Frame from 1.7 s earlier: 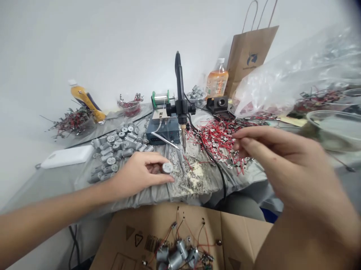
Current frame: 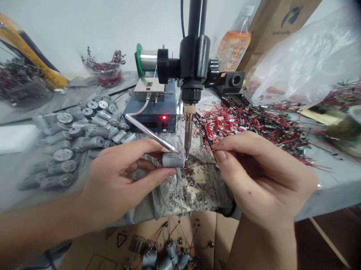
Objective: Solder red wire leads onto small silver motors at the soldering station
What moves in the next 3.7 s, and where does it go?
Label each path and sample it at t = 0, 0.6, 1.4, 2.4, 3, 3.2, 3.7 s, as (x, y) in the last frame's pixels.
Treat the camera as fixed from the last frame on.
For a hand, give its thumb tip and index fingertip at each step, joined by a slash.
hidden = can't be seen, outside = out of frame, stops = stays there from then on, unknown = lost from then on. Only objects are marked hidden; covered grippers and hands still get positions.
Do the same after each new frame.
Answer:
red wire lead: (209, 151) (200, 154) (196, 158) (194, 158) (194, 159) (194, 161) (201, 156)
left hand: (174, 167)/(171, 157) (172, 168)/(166, 155) (169, 169)/(167, 159) (167, 166)/(167, 154) (169, 166)/(167, 158) (168, 166)/(165, 162) (167, 164)/(166, 159)
right hand: (216, 150)/(207, 155) (211, 153)/(204, 161) (206, 156)/(204, 167) (205, 156)/(200, 167) (203, 158)/(199, 170) (205, 159)/(199, 171) (215, 156)/(212, 160)

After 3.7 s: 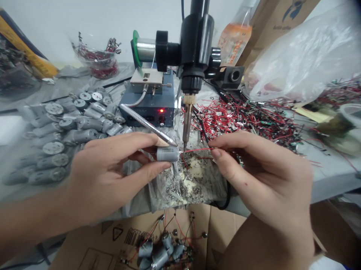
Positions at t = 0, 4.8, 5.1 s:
right hand: (213, 150)/(210, 154) (277, 134)/(283, 112) (300, 117)/(291, 117)

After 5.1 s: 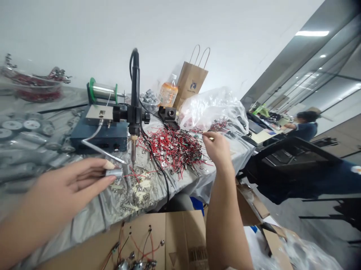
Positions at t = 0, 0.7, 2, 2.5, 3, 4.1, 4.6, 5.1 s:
black wire lead: hidden hidden hidden (194, 121) (193, 108) (183, 127) (187, 134) (190, 145)
right hand: (202, 138)/(200, 138) (193, 123)/(195, 125) (188, 126)/(195, 130) (192, 125)/(190, 121) (196, 116)/(193, 115) (189, 127)/(187, 126) (188, 138)/(192, 128) (191, 148)/(191, 145)

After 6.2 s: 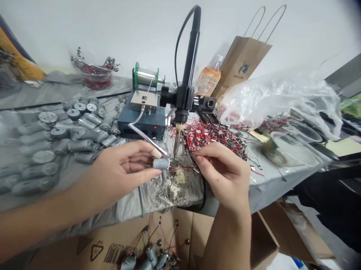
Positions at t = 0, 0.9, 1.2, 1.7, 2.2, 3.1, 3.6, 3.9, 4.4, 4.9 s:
black wire lead: (191, 154) (186, 156) (185, 160) (184, 160) stops
left hand: (161, 170)/(159, 161) (163, 167)/(159, 155) (165, 170)/(159, 156) (166, 171)/(159, 155) (170, 172)/(162, 155) (169, 177)/(164, 157) (167, 173)/(162, 157) (169, 176)/(162, 157) (169, 175)/(162, 155) (166, 171)/(161, 154)
right hand: (196, 155)/(192, 159) (193, 155)/(189, 159) (192, 157)/(187, 164) (190, 158)/(185, 165) (189, 159)/(187, 164) stops

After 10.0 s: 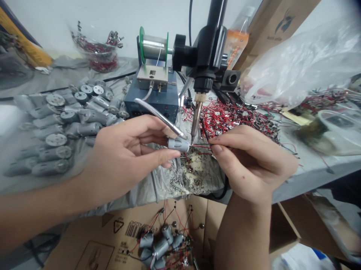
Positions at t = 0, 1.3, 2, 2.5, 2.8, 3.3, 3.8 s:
left hand: (189, 159)/(178, 138) (184, 154)/(180, 135) stops

